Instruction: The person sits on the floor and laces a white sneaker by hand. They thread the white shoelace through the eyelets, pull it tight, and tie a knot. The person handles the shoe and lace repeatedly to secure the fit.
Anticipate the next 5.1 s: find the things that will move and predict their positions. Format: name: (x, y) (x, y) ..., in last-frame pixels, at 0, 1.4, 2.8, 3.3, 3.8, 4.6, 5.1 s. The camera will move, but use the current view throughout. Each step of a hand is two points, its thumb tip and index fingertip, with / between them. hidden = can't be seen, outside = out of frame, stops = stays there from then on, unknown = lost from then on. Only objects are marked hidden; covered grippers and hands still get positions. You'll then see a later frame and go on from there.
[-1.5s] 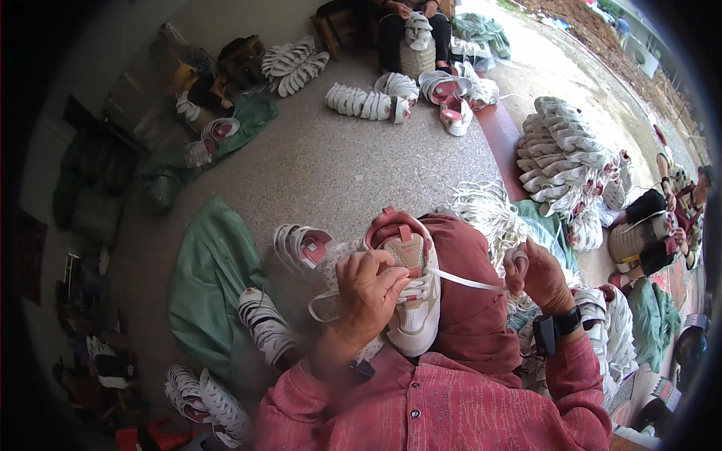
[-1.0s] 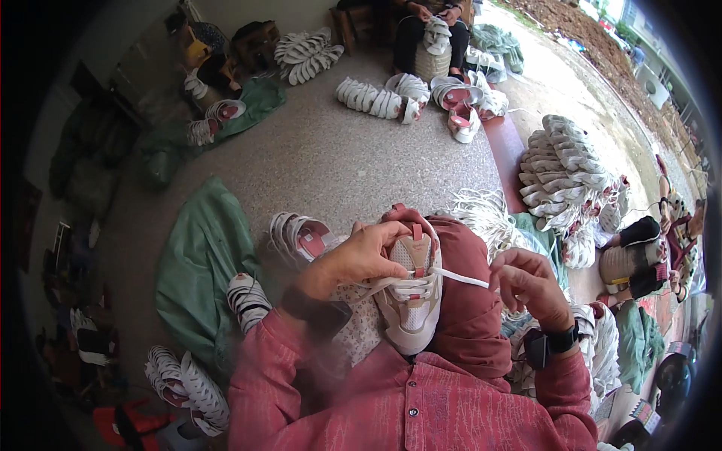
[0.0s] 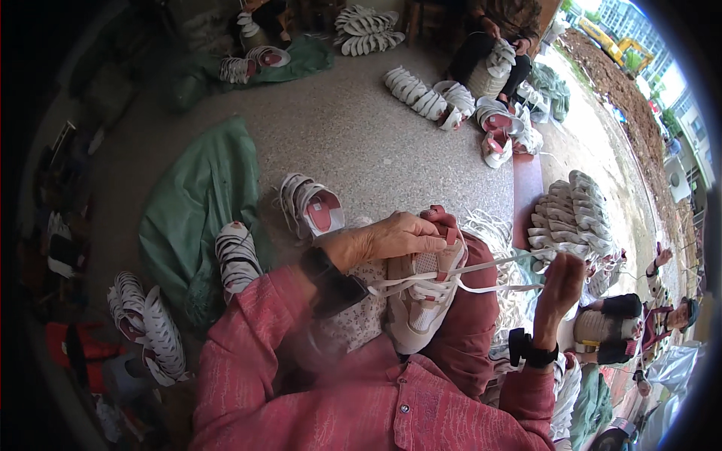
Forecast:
left hand: (439, 247)/(436, 252) (431, 275)/(443, 243) (432, 277)/(435, 254) (433, 275)/(444, 256) (432, 275)/(439, 258) (429, 276)/(441, 257) (425, 276)/(437, 259)
right hand: (562, 256)/(558, 260) (612, 329)/(605, 330) (452, 290)/(449, 281) (444, 284)/(443, 277) (441, 291)/(440, 281) (447, 287)/(454, 284) (437, 285)/(444, 278)

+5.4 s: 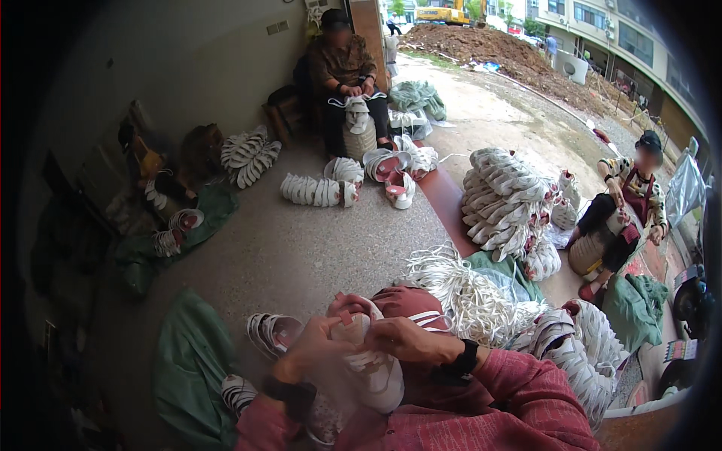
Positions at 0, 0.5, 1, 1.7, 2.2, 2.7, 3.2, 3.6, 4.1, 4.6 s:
left hand: (358, 348)/(362, 329) (354, 353)/(355, 328) (360, 356)/(358, 327) (360, 360)/(356, 327) (353, 362)/(348, 329) (353, 358)/(347, 331) (357, 354)/(349, 326) (352, 361)/(345, 353) (349, 356)/(344, 351) (353, 362)/(344, 355)

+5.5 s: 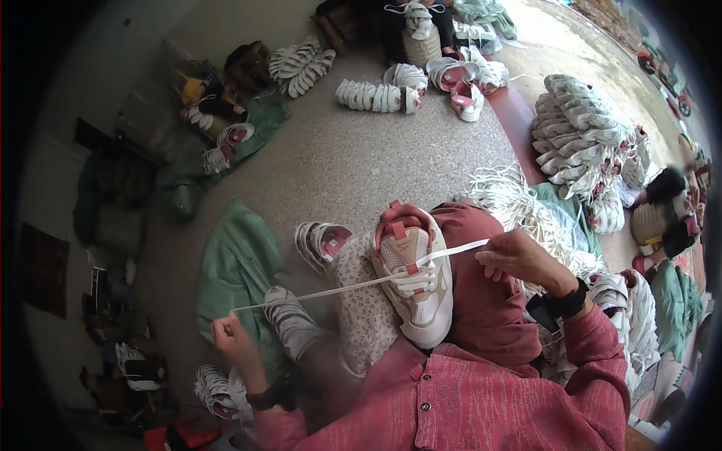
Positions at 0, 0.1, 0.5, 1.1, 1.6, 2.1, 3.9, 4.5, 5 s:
white shoelace: (412, 272) (410, 271) (414, 271) (413, 274) (411, 273) (406, 275) (423, 267) (419, 263) (419, 259)
left hand: (232, 314)/(233, 326) (229, 319)/(231, 330) (301, 295)/(291, 287) (403, 276)/(400, 269) (404, 278)/(401, 271) (400, 264)/(395, 266) (412, 235)/(414, 229) (407, 228)/(415, 226) (379, 218)/(392, 221)
right hand: (482, 253)/(486, 260) (475, 262)/(474, 269) (453, 236)/(446, 239) (429, 274)/(424, 262) (429, 280)/(421, 265) (425, 267)/(422, 255) (444, 243)/(439, 254) (454, 242)/(443, 242) (523, 219)/(512, 219)

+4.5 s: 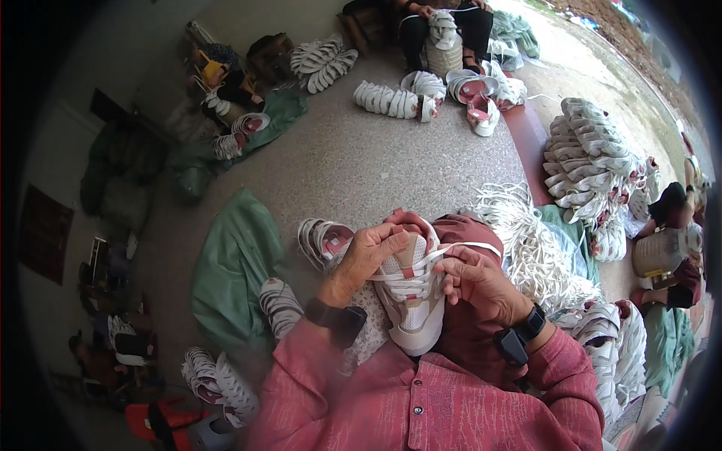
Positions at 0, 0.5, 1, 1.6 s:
left hand: (407, 238)/(416, 237) (381, 226)/(393, 229) (328, 291)/(327, 301) (420, 256)/(421, 249)
right hand: (451, 257)/(441, 255) (522, 240)/(511, 239) (588, 254)/(580, 249) (474, 250)/(468, 248)

